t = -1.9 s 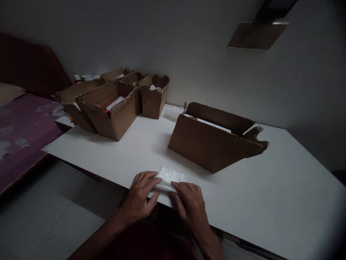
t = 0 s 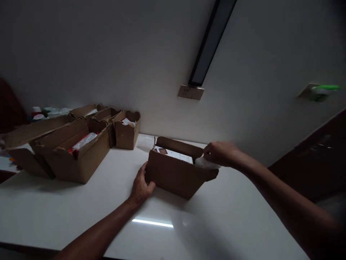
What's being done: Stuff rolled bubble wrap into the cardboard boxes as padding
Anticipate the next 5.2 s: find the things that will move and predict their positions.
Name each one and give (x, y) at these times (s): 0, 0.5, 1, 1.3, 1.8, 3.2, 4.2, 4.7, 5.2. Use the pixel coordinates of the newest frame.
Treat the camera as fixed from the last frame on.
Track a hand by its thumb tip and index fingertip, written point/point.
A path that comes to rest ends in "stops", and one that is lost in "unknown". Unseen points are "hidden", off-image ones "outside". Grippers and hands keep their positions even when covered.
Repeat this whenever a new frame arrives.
rolled bubble wrap piece: (206, 162) (193, 157) hidden hidden hidden hidden hidden hidden hidden
cardboard box containing a white package: (177, 169) (177, 169) (178, 169) (185, 171) (146, 178) (111, 155) stops
flat clear bubble wrap sheet: (145, 143) (145, 143) (145, 143) (145, 143) hidden (147, 144) (166, 142) (164, 140) (164, 140)
left hand: (152, 180)/(148, 162) (152, 180)/(149, 162) (152, 179)/(148, 162) (160, 187)/(158, 169) (128, 227)/(120, 199) (142, 179)/(145, 169) (143, 179)/(146, 172) (146, 179)/(148, 175) (143, 184)/(147, 178)
right hand: (206, 155)/(206, 159) (198, 160)/(194, 163) (209, 186)/(208, 177) (204, 187)/(201, 181) (168, 176)/(166, 166) (149, 156)/(148, 154) (159, 151)/(161, 146) (154, 152)/(153, 149) (131, 135)/(127, 136)

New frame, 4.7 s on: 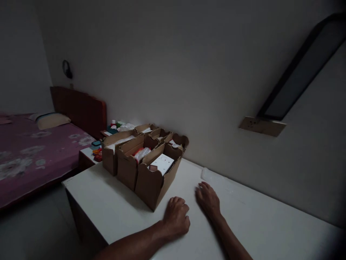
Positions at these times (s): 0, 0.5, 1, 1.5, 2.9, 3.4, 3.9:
cardboard box containing a white package: (159, 176) (158, 175) (192, 228) (187, 225) (157, 178) stops
left hand: (188, 220)/(190, 216) (184, 226)/(188, 219) (145, 229)/(141, 205) (159, 216)/(151, 189) (189, 223)/(186, 194) (183, 208)/(177, 184) (181, 208)/(177, 186)
right hand: (199, 188)/(197, 183) (180, 162)/(176, 162) (218, 219)/(209, 218) outside (168, 151)/(168, 153) (163, 153)/(167, 156) (168, 144)/(172, 148)

